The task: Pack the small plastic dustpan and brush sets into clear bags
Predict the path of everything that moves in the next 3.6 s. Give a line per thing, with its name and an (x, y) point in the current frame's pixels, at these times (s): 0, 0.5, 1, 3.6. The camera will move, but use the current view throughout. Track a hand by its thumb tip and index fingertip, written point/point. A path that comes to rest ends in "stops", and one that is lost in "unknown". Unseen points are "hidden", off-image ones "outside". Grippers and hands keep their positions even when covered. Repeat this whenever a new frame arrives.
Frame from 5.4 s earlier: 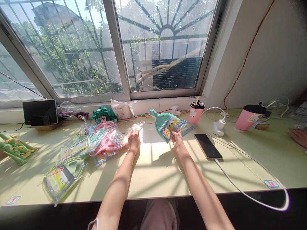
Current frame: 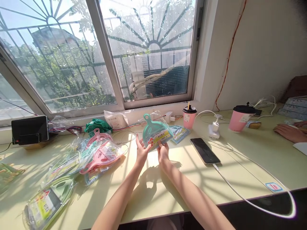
teal dustpan and brush set: (156, 133) (152, 134) (150, 138) (146, 139)
clear plastic bag: (154, 129) (153, 128) (147, 131) (147, 134)
left hand: (152, 141)/(137, 133) (149, 140)/(136, 132) (145, 141)/(146, 138) (141, 139)/(148, 138)
right hand: (158, 137)/(158, 134) (161, 137)/(163, 138) (153, 139)/(156, 141) (154, 138)/(155, 140)

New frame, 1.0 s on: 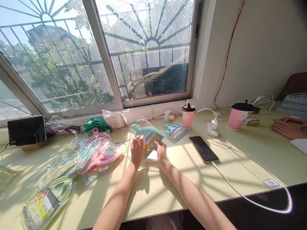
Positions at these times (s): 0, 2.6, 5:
right hand: (152, 138)/(155, 140) (153, 137)/(154, 139) (160, 136)/(158, 132)

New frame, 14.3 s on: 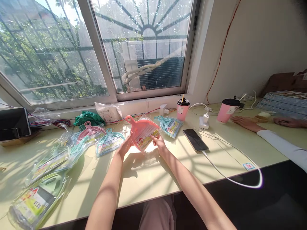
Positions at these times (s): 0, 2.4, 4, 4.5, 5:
pink dustpan: (143, 132) (132, 133) (139, 145) (138, 140) (137, 135)
pink hand brush: (143, 132) (132, 133) (162, 141) (162, 144) (154, 135)
printed label card: (146, 137) (158, 151) (156, 154) stops
left hand: (134, 130)/(139, 131) (123, 125)/(123, 129) (137, 127)/(136, 135) unknown
right hand: (145, 133)/(152, 135) (154, 140)/(155, 130) (161, 126)/(162, 138) (168, 134)/(165, 132) (156, 126)/(160, 130)

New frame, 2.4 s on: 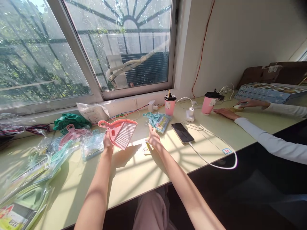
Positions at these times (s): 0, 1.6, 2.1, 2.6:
pink dustpan: (120, 132) (128, 144) (127, 139) (126, 134)
pink hand brush: (121, 133) (151, 138) (153, 141) (143, 133)
left hand: (110, 125)/(111, 130) (125, 126)/(125, 134) unknown
right hand: (144, 137)/(144, 127) (149, 123)/(150, 135) (157, 130)/(154, 128) (144, 123)/(148, 127)

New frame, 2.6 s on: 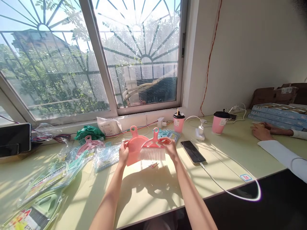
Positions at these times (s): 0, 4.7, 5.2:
pink dustpan: (137, 148) hidden (149, 141)
pink hand brush: (153, 148) hidden (150, 141)
printed label card: (154, 165) hidden (153, 144)

